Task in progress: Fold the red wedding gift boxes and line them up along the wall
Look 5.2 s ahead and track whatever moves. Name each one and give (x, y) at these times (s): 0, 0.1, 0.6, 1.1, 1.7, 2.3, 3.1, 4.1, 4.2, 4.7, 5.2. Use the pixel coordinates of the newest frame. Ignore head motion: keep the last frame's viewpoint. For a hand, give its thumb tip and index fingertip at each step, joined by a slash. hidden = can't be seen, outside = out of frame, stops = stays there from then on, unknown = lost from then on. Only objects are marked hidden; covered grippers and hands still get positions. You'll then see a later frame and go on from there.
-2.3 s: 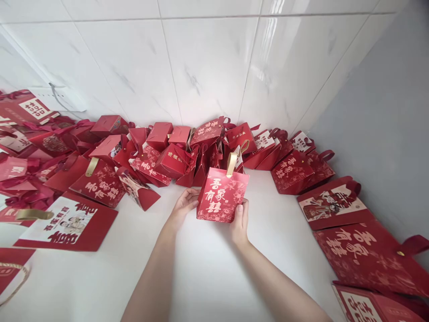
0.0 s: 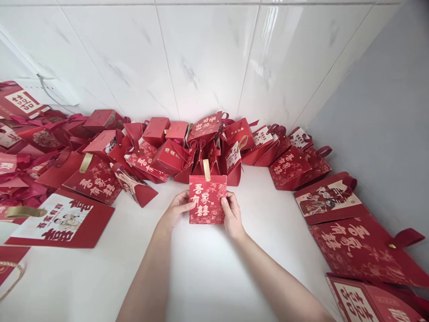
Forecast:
red floral gift box with gold loop: (208, 199) (208, 200) (209, 200) (214, 201) (207, 197) (216, 192) (214, 196) (213, 193) (214, 195) (213, 198) (211, 193)
left hand: (195, 204)/(197, 192) (196, 204)/(198, 192) (197, 203)/(198, 194) (187, 213)/(198, 191) (196, 222)/(199, 182) (201, 204)/(201, 181) (194, 207)/(197, 199) (197, 197)/(199, 185) (198, 200)/(200, 187) (197, 202)/(199, 190) (195, 195)/(199, 187)
right hand: (224, 199)/(221, 197) (224, 198)/(221, 196) (224, 198)/(221, 197) (227, 194)/(220, 190) (221, 202)/(219, 184) (230, 197)/(219, 187) (223, 194)/(218, 191) (230, 193)/(223, 187) (228, 194)/(223, 189) (221, 197)/(220, 190) (226, 194)/(228, 180)

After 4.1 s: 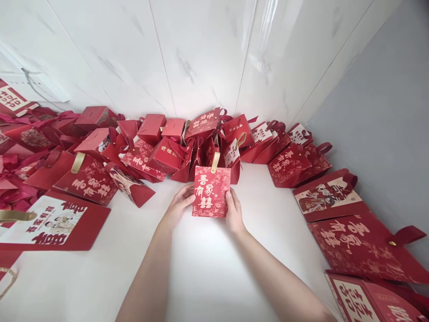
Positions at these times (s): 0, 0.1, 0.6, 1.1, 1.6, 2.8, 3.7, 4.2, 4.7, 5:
red floral gift box with gold loop: (211, 192) (212, 194) (211, 197) (209, 192) (209, 193) (205, 188) (203, 187) (200, 205) (204, 197) (209, 205)
left hand: (195, 196)/(197, 184) (196, 199)/(199, 186) (195, 201)/(197, 189) (193, 194)/(197, 185) (195, 194)/(198, 186) (189, 191)/(194, 184) (186, 191)/(191, 185) (181, 188)/(181, 189) (192, 192)/(188, 183) (198, 200)/(199, 198)
right hand: (229, 192)/(222, 186) (227, 193)/(222, 187) (220, 196)/(219, 189) (225, 193)/(227, 178) (224, 195)/(227, 179) (227, 199)/(225, 186) (224, 196)/(213, 202) (218, 205)/(211, 190) (221, 196)/(216, 184) (221, 202)/(232, 183)

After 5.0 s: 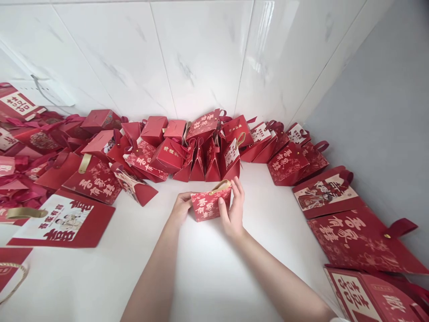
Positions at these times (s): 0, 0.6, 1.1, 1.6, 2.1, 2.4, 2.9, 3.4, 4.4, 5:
red floral gift box with gold loop: (210, 203) (212, 201) (208, 198) (208, 209) (209, 216) (212, 201) (206, 191) (207, 190) (206, 191) (203, 201)
left hand: (200, 198)/(200, 196) (200, 197)/(201, 196) (195, 199)/(198, 191) (197, 217)/(206, 188) (203, 212)/(209, 187) (201, 204)/(206, 190) (189, 185)/(197, 181) (194, 186)/(199, 182) (192, 185)/(199, 183) (191, 187)/(199, 186)
right hand: (222, 199)/(231, 181) (219, 201)/(233, 182) (222, 193)/(223, 200) (219, 194)/(219, 205) (220, 194)/(219, 205) (232, 191)/(228, 195) (215, 198)/(217, 183) (215, 197)/(218, 182) (217, 199)/(218, 183) (213, 209)/(217, 187)

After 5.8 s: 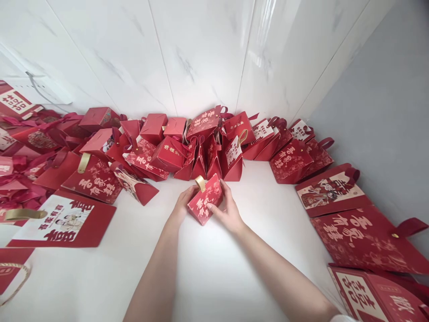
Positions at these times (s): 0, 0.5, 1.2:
red floral gift box with gold loop: (206, 199) (202, 199) (178, 222)
left hand: (193, 188)/(203, 189) (191, 196)/(194, 190) (174, 197)/(168, 184)
right hand: (208, 205)/(220, 181) (225, 195)/(223, 187) (204, 230)/(194, 229)

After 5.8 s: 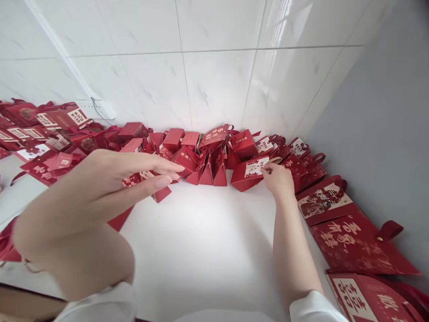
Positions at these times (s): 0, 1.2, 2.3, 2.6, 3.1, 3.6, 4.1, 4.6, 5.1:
red windowed gift box with white couple picture and gold loop: (251, 174) (234, 186) (227, 186) (226, 192) (225, 188) (227, 196) stops
left hand: (166, 179)/(179, 176) (224, 178)/(229, 176) (227, 179)/(225, 177) (227, 179)/(226, 181) (226, 182)/(225, 182) (228, 178)/(224, 182) (229, 179)/(225, 183) (227, 182)/(225, 183) (226, 171)/(223, 172)
right hand: (264, 170)/(263, 171) (237, 190)/(231, 179) (237, 183)/(229, 157) (234, 183)/(226, 160) (232, 181)/(227, 181) (233, 173)/(232, 176) (231, 173)/(231, 177) (229, 176)/(235, 169) (229, 173)/(233, 183)

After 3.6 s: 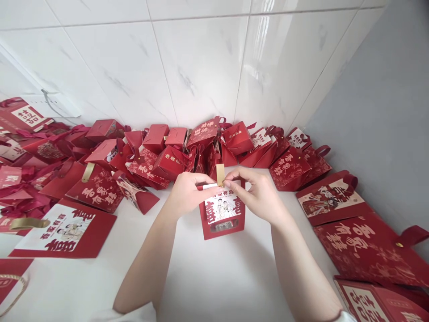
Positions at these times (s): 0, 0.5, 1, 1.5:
left hand: (222, 189)/(218, 192) (223, 190)/(219, 192) (221, 194)/(219, 193) (219, 182)/(216, 181)
right hand: (228, 182)/(227, 186) (226, 183)/(226, 187) (224, 187)/(230, 178) (224, 185)/(229, 196)

